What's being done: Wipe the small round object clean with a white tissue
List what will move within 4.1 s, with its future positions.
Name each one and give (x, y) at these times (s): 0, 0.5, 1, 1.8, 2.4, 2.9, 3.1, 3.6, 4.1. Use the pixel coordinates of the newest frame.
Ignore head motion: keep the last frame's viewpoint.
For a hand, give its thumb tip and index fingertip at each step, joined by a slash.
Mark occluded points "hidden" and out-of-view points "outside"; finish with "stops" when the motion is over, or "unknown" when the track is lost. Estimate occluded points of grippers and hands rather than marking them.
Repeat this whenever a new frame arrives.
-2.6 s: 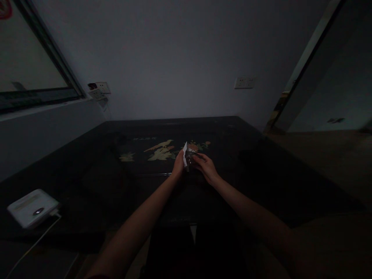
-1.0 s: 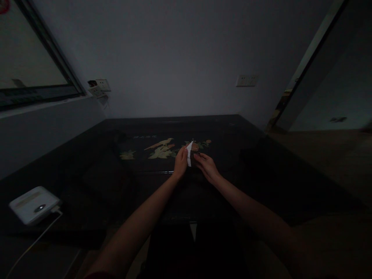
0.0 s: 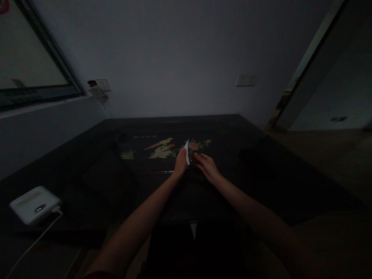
left hand: (185, 147)/(190, 148) (191, 151)/(193, 147) (184, 148)/(190, 149) (186, 148)/(190, 150) (189, 150)/(192, 148) (183, 148)/(190, 150) (183, 148)/(190, 150) (191, 151)/(194, 149) unknown

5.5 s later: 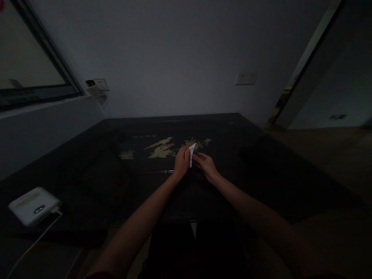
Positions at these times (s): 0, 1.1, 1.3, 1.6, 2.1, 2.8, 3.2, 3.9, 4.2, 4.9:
white tissue: (191, 152) (185, 151) stops
small round clear glass object: (195, 156) (188, 157) (187, 157) (187, 156) (192, 153) (192, 153) (189, 154) (190, 153) stops
left hand: (189, 150)/(193, 147) (185, 151)/(189, 150) (185, 151)/(189, 150) (184, 149)/(188, 149) stops

